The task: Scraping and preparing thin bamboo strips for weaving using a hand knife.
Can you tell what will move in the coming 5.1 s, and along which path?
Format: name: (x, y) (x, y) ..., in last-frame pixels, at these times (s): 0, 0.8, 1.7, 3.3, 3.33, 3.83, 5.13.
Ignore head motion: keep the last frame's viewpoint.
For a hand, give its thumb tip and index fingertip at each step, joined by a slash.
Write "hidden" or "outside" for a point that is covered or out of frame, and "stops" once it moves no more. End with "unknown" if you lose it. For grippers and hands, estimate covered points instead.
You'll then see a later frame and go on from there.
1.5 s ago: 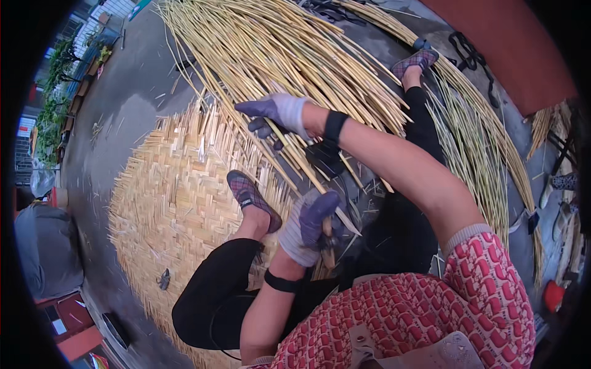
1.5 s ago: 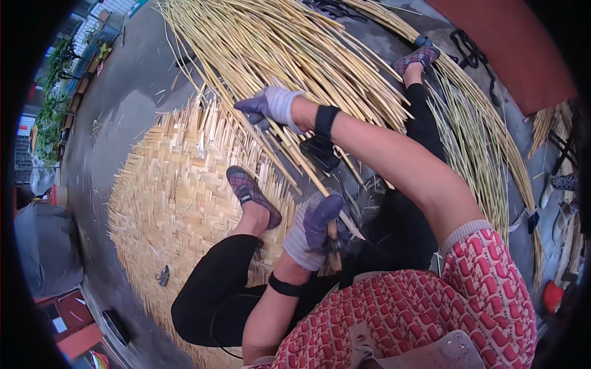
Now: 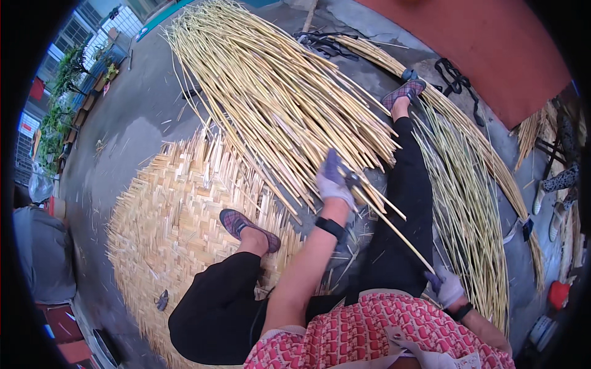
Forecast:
wooden-handled hand knife: (350, 178) (346, 196) (332, 240) (315, 224) (319, 229) outside (231, 268)
thin bamboo strip: (388, 222) (444, 233) hidden hidden hidden hidden hidden
thin bamboo strip: hidden hidden hidden hidden hidden (306, 206) (322, 216)
left hand: (318, 146)/(324, 154) (348, 164)/(345, 175) (301, 207)/(320, 211) (314, 191)/(314, 199) (319, 194)/(321, 202) outside (216, 263)/(212, 258)
right hand: (432, 281)/(438, 278) (477, 290)/(481, 284) (287, 146)/(290, 145) (402, 189)/(400, 180) (378, 185)/(376, 176) (309, 217)/(308, 215) (345, 239)/(343, 236)

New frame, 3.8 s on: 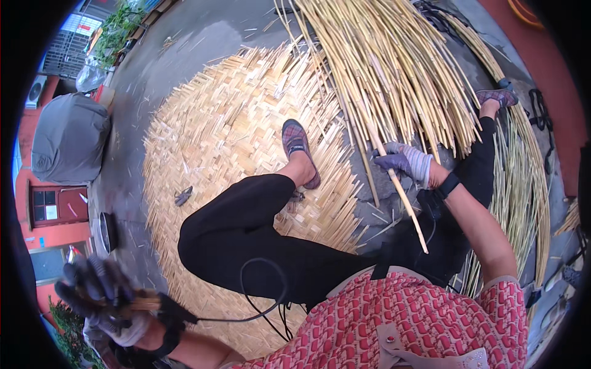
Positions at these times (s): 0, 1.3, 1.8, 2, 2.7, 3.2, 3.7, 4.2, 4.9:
wooden-handled hand knife: (139, 302) (272, 182) (186, 234) (225, 337) (362, 216) (367, 209) (360, 222) (353, 215) (385, 139)
thin bamboo strip: (379, 148) (393, 163) (394, 137) (400, 152) (345, 95) (349, 100) (349, 124) (345, 114) (364, 97)
left hand: (84, 283)/(84, 258) (259, 172)/(256, 166) (135, 210)/(160, 157) (123, 296)/(150, 227) (333, 167)/(369, 180) (353, 159)/(369, 173) (349, 155)/(371, 174) (331, 158)/(359, 174) (365, 112)/(375, 118)
right hand: (378, 160)/(376, 159) (407, 196)/(404, 193) (414, 174)/(405, 170) (417, 173)/(400, 171) (359, 112)/(347, 128) (343, 115)/(354, 116) (330, 104)/(337, 114) (327, 101)/(337, 105) (383, 158)/(401, 166)

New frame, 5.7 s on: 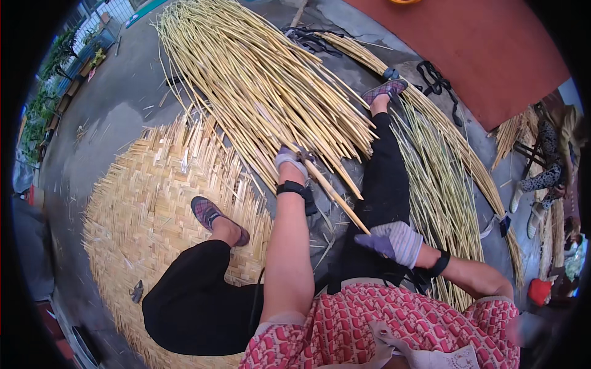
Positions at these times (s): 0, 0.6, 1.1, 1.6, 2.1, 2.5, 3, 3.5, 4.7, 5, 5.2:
wooden-handled hand knife: (305, 157) (293, 137) (358, 184) (357, 172) (377, 194) (377, 198) (338, 170) (280, 234) (302, 264) (254, 177) (287, 166)
thin bamboo strip: (312, 169) (331, 182) (369, 199) (375, 202) (387, 217) (389, 225) (368, 215) (423, 214) hidden hidden hidden
thin bamboo strip: hidden hidden hidden hidden hidden hidden hidden hidden (233, 153) (212, 140) (262, 149)
left hand: (287, 142)/(297, 141) (266, 107)/(283, 119) (334, 148)/(339, 159) (327, 139)/(331, 136) (344, 146)/(346, 151) (348, 153)/(351, 160) (319, 138)/(323, 146) (279, 197)/(274, 207) (245, 208)/(276, 208) (210, 151)/(241, 157) (260, 132)/(275, 146)
right hand: (362, 243)/(372, 248) (445, 285)/(454, 267) (381, 227)/(385, 222) (422, 282)/(426, 278) (422, 290)/(424, 292) (414, 286)/(417, 284) (407, 275)/(406, 274) (457, 278)/(458, 276) (221, 162)/(235, 157) (266, 204)/(276, 204) (306, 202)/(317, 197)

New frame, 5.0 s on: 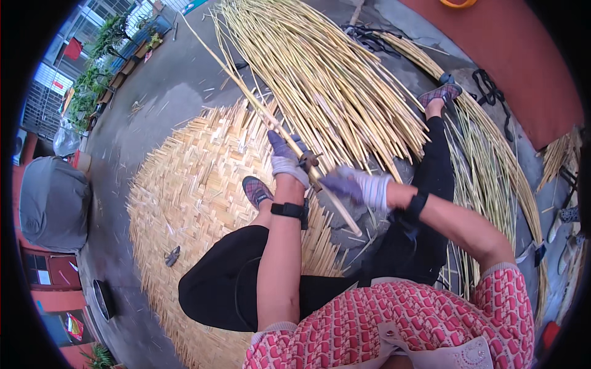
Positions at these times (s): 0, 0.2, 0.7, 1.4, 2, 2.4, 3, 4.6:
wooden-handled hand knife: (308, 161) (341, 156) (299, 116) (367, 159) (305, 133) (316, 173) (355, 230) (357, 138)
thin bamboo strip: (272, 122) (318, 136) (340, 160) (394, 202) (380, 209) (458, 189) hidden hidden
thin bamboo strip: hidden hidden hidden hidden hidden hidden (321, 143) (367, 155)
left hand: (270, 132)/(298, 141) (318, 121)/(331, 136) (289, 94)/(296, 102) (347, 127)/(354, 137) (287, 107)/(295, 118) (318, 157)/(313, 161) (350, 190)/(361, 203) (333, 106)/(341, 122)
right hand: (316, 186)/(325, 188) (354, 191)/(365, 189) (471, 318)/(477, 311) (445, 296)/(449, 298) (460, 328)/(462, 332) (492, 279)/(498, 270) (294, 126)/(293, 120) (399, 208)/(409, 206)

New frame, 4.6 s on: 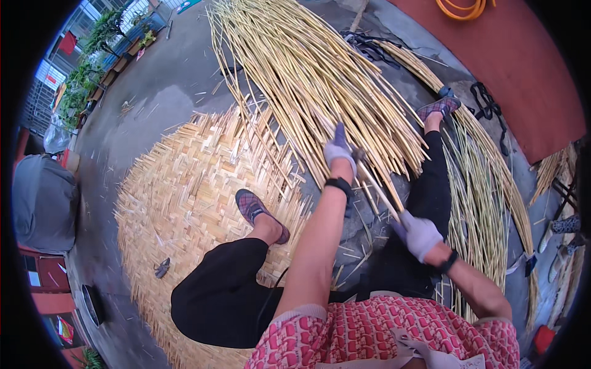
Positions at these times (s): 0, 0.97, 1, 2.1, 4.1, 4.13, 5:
wooden-handled hand knife: (357, 156) (397, 197) (405, 203) (384, 170) (366, 273) (363, 273) (343, 175)
thin bamboo strip: (368, 175) (411, 225) (416, 231) (414, 238) hidden hidden hidden
thin bamboo strip: hidden hidden hidden hidden (314, 170) (309, 168) (312, 138)
left hand: (334, 121)/(341, 138) (372, 146)/(376, 155) (376, 148)/(379, 157) (389, 142)/(387, 152) (340, 219)/(366, 235) (332, 220)/(359, 234) (313, 142)/(330, 156)
right hand: (399, 230)/(408, 227) (435, 289)/(438, 284) (434, 288)/(437, 285) (435, 311)/(439, 311) (281, 136)/(285, 138) (278, 138)/(281, 137) (351, 210)/(361, 200)

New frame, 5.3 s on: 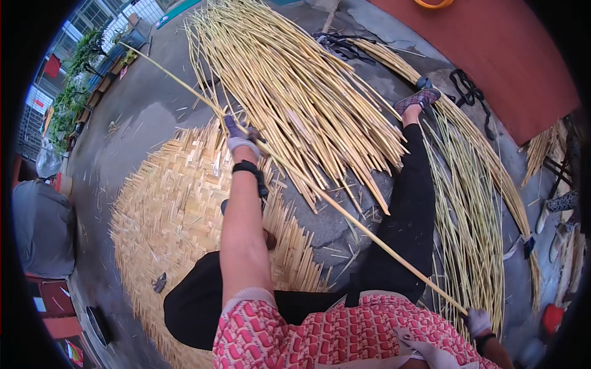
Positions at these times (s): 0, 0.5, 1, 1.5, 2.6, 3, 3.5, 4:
wooden-handled hand knife: (253, 136) (343, 168) (350, 181) (299, 145) (347, 256) (301, 232) (327, 163) (344, 162)
thin bamboo strip: (309, 184) (383, 209) (387, 223) (359, 204) hidden hidden hidden hidden
thin bamboo strip: hidden hidden hidden hidden (295, 168) (274, 180) (339, 179) (388, 217)
left hand: (227, 117)/(246, 124) (314, 140)/(321, 149) (337, 143)/(342, 153) (275, 122)/(282, 130) (333, 208)/(346, 224) (268, 191)/(293, 196) (306, 134)/(315, 147) (324, 132)/(331, 141)
right hand: (461, 318)/(469, 317) (438, 273)/(444, 272) (436, 294)/(439, 296) (432, 306)/(437, 306) (264, 143)/(270, 148) (269, 188)/(275, 181) (394, 250)/(407, 249) (445, 260)/(448, 253)

